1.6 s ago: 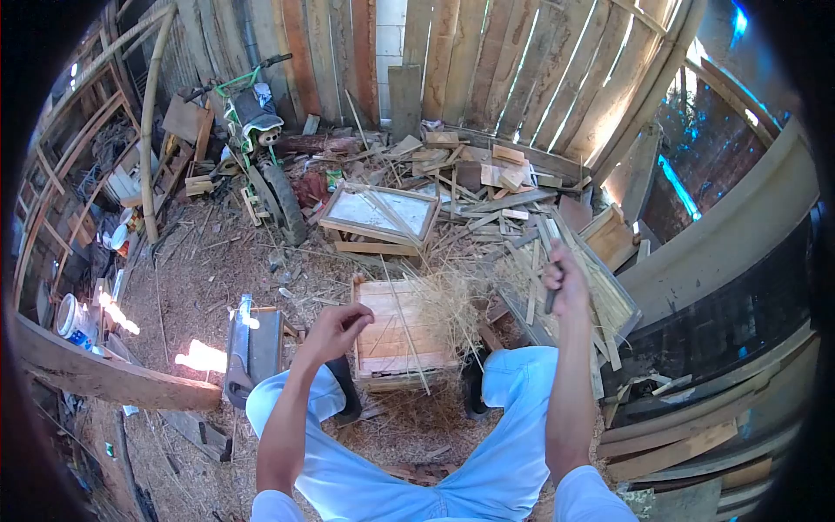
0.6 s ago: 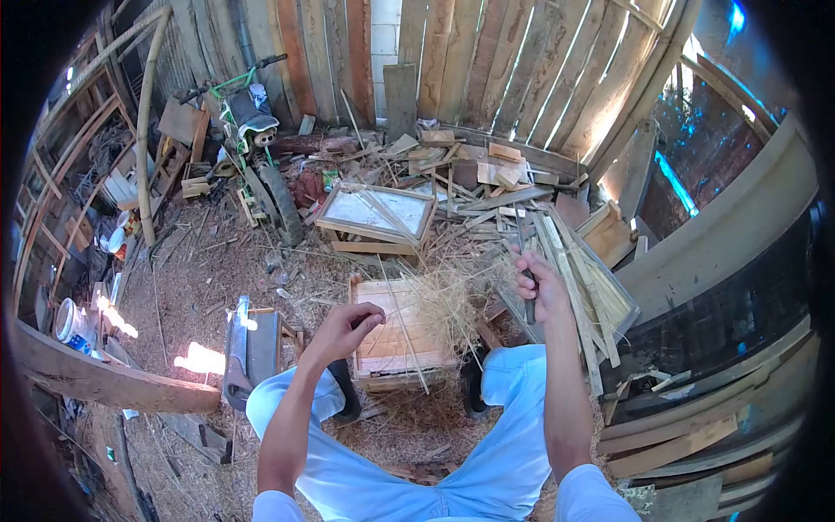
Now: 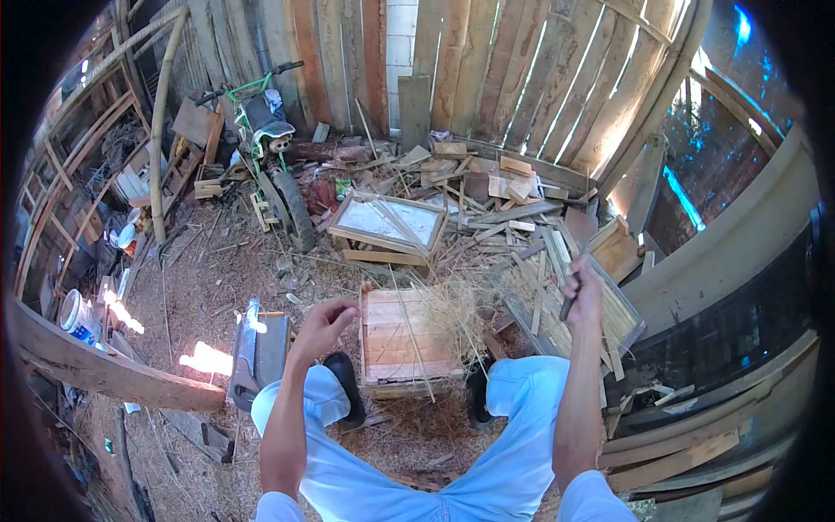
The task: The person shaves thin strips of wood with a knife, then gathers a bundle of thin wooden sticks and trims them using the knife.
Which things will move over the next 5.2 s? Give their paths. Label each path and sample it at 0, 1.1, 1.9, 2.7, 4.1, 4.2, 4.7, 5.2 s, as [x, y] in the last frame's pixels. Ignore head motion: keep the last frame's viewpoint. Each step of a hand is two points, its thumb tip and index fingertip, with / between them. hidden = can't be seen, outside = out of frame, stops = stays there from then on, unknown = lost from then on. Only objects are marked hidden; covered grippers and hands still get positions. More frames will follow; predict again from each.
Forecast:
knife with dark handle: [574, 277] [467, 297] [452, 290] [493, 290] [488, 282] [493, 282] [471, 290] [493, 282]
single thin wooden strip: [391, 305] [334, 270] [332, 264] [390, 290] [422, 309] [425, 310] [428, 302] [423, 302]
left hand: [358, 311]/[362, 310] [317, 260]/[318, 256] [351, 269]/[353, 268] [360, 286]/[357, 269] [401, 315]/[403, 313] [400, 319]/[403, 316] [405, 315]/[409, 307] [393, 316]/[400, 308]
right hand: [580, 258]/[570, 252] [471, 312]/[473, 309] [451, 302]/[454, 298] [496, 287]/[497, 285] [490, 274]/[474, 266] [500, 276]/[484, 267] [477, 287]/[461, 280] [498, 274]/[482, 268]

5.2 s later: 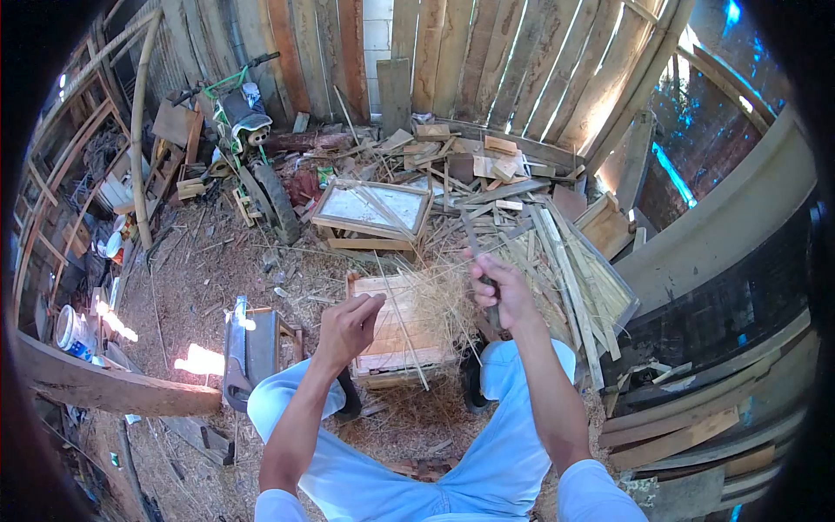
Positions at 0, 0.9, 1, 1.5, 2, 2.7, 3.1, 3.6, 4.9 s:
knife with dark handle: [480, 265] [466, 271] [425, 296] [409, 307] [430, 298] [504, 273] [562, 254] [414, 285] [430, 285]
single thin wooden strip: [407, 290] [387, 281] [408, 280] [417, 294] [421, 303] [404, 302] [375, 294] [369, 269] [347, 279]
left hand: [377, 306]/[383, 297] [360, 293]/[363, 288] [381, 296]/[384, 293] [394, 311]/[396, 308] [399, 315]/[400, 313] [369, 318]/[370, 316] [340, 304]/[345, 304] [383, 268]/[387, 266] [356, 265]/[356, 259]
right hand: [485, 257]/[467, 251] [475, 270]/[465, 259] [430, 296]/[419, 284] [413, 304]/[405, 314] [438, 292]/[420, 288] [504, 252]/[490, 254] [571, 238]/[560, 234] [413, 306]/[414, 306] [433, 301]/[434, 303]

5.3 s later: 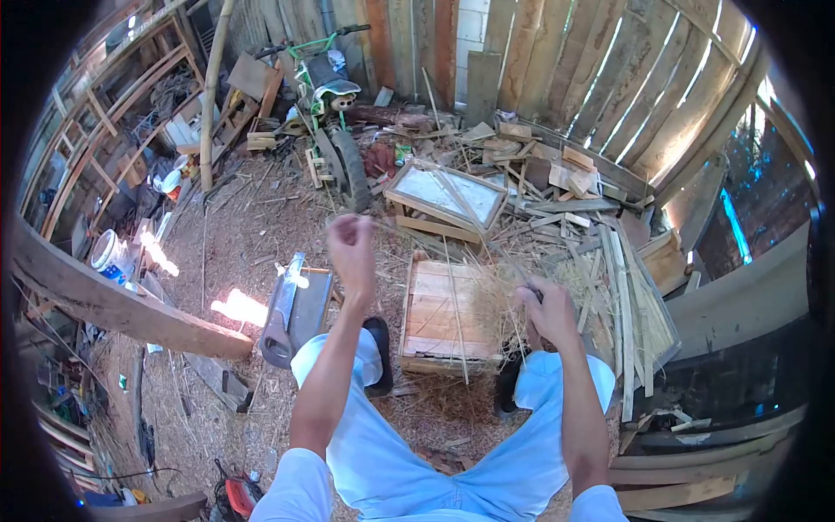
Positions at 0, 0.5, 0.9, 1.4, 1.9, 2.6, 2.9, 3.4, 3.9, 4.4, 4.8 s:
knife with dark handle: [528, 283] [561, 271] [578, 249] [492, 283] [533, 269] [551, 269] [510, 277] [560, 275] [550, 265] [490, 286] [559, 274]
single thin wooden strip: [411, 239] [449, 264] [453, 250] [480, 272] [480, 283] [482, 289] [482, 289] [474, 287] stops
left hand: [367, 216]/[356, 213] [428, 267]/[429, 261] [427, 260]/[427, 256] [465, 281]/[467, 276] [465, 290]/[467, 286] [465, 294]/[465, 291] [467, 296]/[467, 292] [460, 293]/[459, 290] [458, 294]/[457, 291] [466, 293]/[468, 288] [455, 292]/[457, 288]
right hand: [526, 285]/[526, 285] [555, 273]/[554, 274] [574, 258]/[565, 258] [498, 277]/[481, 267] [543, 263]/[522, 258] [561, 261]/[539, 257] [518, 276]/[498, 276] [569, 262]/[548, 256] [558, 263]/[538, 260] [501, 286]/[480, 281] [567, 263]/[547, 255]

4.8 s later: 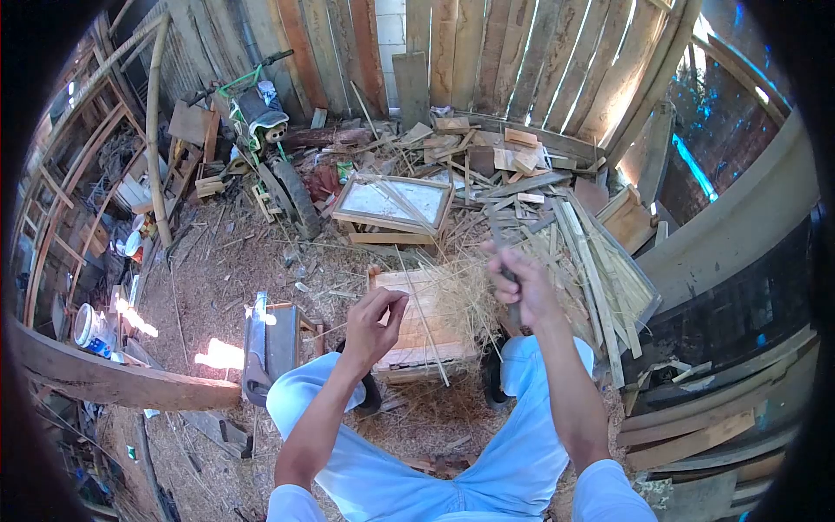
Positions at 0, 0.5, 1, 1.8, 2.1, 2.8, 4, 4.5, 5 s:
knife with dark handle: [504, 261] [502, 258] [447, 286] [502, 262] [457, 279] [516, 256] [557, 248] [421, 284] [423, 308]
single thin wooden strip: [415, 292] [413, 293] [419, 295] [415, 291] [423, 295] [409, 294] [393, 285] [366, 262] [341, 266]
left hand: [402, 302]/[402, 298] [398, 299]/[396, 295] [408, 300]/[405, 298] [397, 300]/[396, 296] [412, 301]/[409, 298] [391, 300]/[389, 298] [378, 291]/[373, 295] [372, 253]/[376, 252] [339, 251]/[339, 245]
right hand: [509, 248]/[488, 245] [509, 248]/[489, 245] [453, 282]/[434, 284] [507, 250]/[488, 249] [467, 276]/[445, 278] [523, 247]/[503, 245] [557, 234]/[540, 231] [421, 308]/[422, 306] [425, 328]/[425, 327]

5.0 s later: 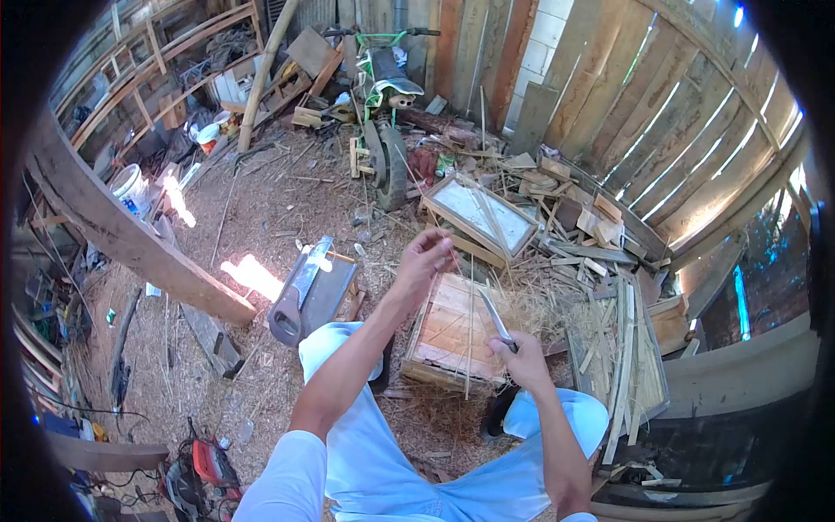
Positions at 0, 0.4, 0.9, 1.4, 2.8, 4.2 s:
knife with dark handle: [497, 322] [524, 344] [524, 297] [526, 230] [519, 211] [532, 291]
single thin wooden strip: [442, 252] [400, 241] [461, 238] [491, 233] hidden hidden
bundle of thin wooden sticks: [491, 222] [491, 222] [491, 222] [491, 222] [496, 185] [488, 236]
left hand: [448, 238]/[448, 233] [370, 206]/[369, 198] [450, 210]/[450, 209] [491, 220]/[490, 220] [500, 202]/[500, 202] [503, 281]/[501, 270]
right hand: [491, 340]/[490, 340] [513, 346]/[514, 340] [516, 309]/[522, 310] [514, 236]/[519, 238] [509, 220]/[507, 227] [512, 304]/[503, 314]

